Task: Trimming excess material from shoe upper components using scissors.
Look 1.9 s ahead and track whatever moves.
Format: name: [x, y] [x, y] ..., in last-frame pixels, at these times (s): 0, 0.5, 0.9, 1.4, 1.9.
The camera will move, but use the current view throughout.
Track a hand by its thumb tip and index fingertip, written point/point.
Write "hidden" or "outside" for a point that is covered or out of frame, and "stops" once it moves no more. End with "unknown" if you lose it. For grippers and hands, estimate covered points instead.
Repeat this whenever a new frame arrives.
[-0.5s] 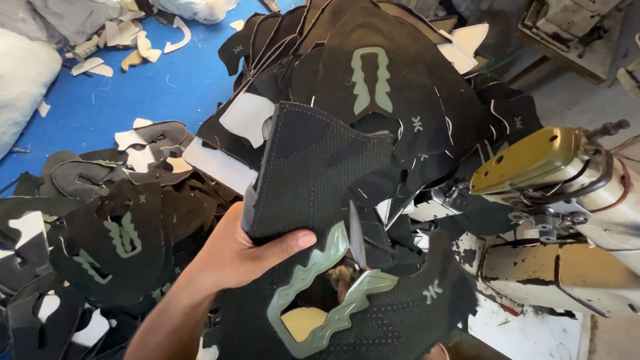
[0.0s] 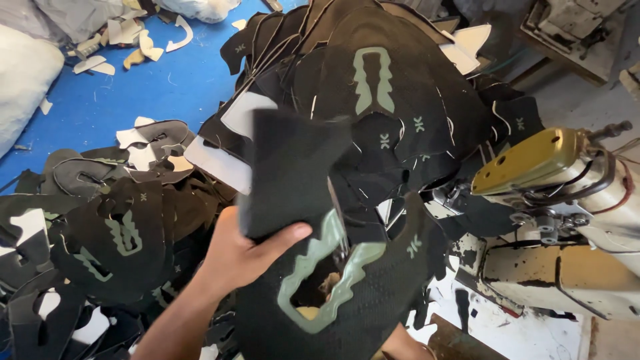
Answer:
metal scissors: [342, 245] [340, 278] [368, 273] [375, 274] [372, 318]
black shoe upper with green eyelet trim: [322, 260] [96, 219] [129, 232] stops
black shoe upper with green eyelet trim: [373, 85] [373, 85] [373, 85] [309, 117] [294, 170]
left hand: [303, 236]/[296, 226] [18, 268]/outside [330, 110]/[283, 69] [323, 175]/[308, 139] [311, 226]/[308, 200]
right hand: [363, 295]/[351, 284] [348, 315]/[353, 317] [368, 304]/[367, 311] [366, 304]/[364, 308] [349, 321]/[345, 294]

